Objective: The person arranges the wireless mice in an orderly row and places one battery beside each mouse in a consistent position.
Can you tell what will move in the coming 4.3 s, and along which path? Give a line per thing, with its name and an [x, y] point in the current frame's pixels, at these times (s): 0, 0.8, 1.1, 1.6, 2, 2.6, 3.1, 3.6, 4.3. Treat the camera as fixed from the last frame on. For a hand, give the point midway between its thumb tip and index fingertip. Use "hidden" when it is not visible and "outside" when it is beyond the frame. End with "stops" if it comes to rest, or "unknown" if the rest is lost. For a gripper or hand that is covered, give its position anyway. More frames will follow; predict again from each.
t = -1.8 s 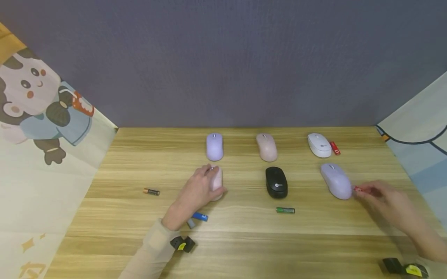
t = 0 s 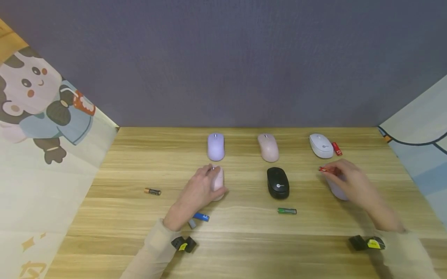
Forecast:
red battery: [325, 170] [310, 166] [305, 162] [297, 155] [293, 152] [288, 149] stops
right hand: [329, 174] [312, 169] [307, 165] [298, 158] [294, 153] [289, 151] stops

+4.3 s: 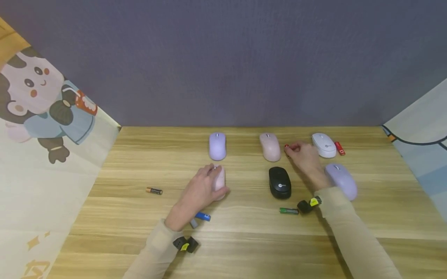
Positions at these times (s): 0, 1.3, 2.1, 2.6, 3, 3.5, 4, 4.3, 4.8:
left hand: [226, 179] [230, 173] [228, 177] [229, 176] [228, 176] [228, 177] [212, 180] [198, 182] [171, 186]
right hand: [292, 149] [296, 142] [299, 153] [296, 160] [294, 166] [290, 171] [287, 175] [286, 176] [284, 180]

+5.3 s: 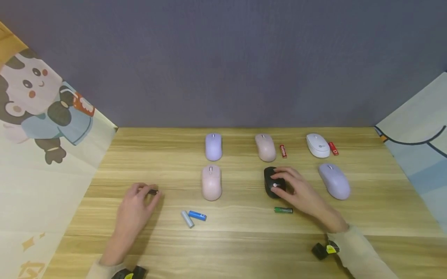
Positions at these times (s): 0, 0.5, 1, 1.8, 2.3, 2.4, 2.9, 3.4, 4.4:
black and copper battery: [152, 191] [150, 193] [148, 192] [147, 192] [148, 191] [149, 190] [161, 177] [180, 163] [207, 148]
left hand: [158, 193] [156, 195] [152, 192] [148, 193] [150, 192] [151, 191] [162, 178] [182, 164] [211, 149]

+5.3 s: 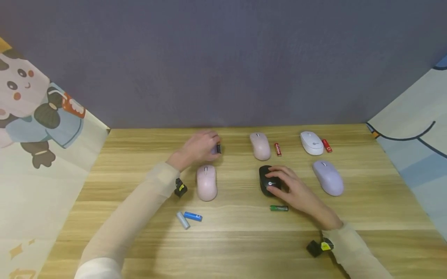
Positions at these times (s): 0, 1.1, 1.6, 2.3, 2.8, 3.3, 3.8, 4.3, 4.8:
black and copper battery: [219, 147] [226, 149] [226, 149] [225, 149] [225, 150] [225, 150] [226, 151] [233, 151] [233, 151]
left hand: [221, 149] [229, 152] [229, 152] [228, 152] [229, 152] [229, 152] [231, 153] [229, 157] [229, 160]

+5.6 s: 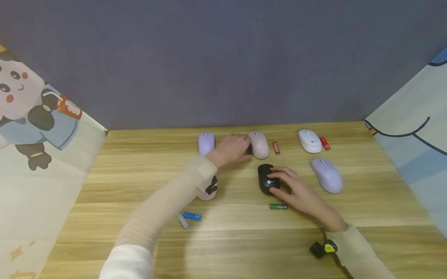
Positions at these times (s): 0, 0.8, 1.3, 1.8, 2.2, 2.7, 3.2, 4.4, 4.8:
black and copper battery: [250, 150] [240, 150] [224, 149] stops
left hand: [253, 149] [242, 151] [226, 152] [224, 153] [225, 153] [225, 153] [225, 152] [227, 154] [223, 163]

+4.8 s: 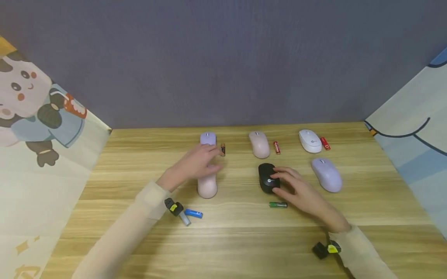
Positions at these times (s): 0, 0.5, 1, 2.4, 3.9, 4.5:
green and black battery: [278, 205] [278, 205] [278, 205] [278, 205] [287, 198] [312, 180]
left hand: [224, 162] [215, 173] [213, 178] stops
right hand: [275, 185] [277, 187] [281, 190] [278, 208] [286, 201] [312, 182]

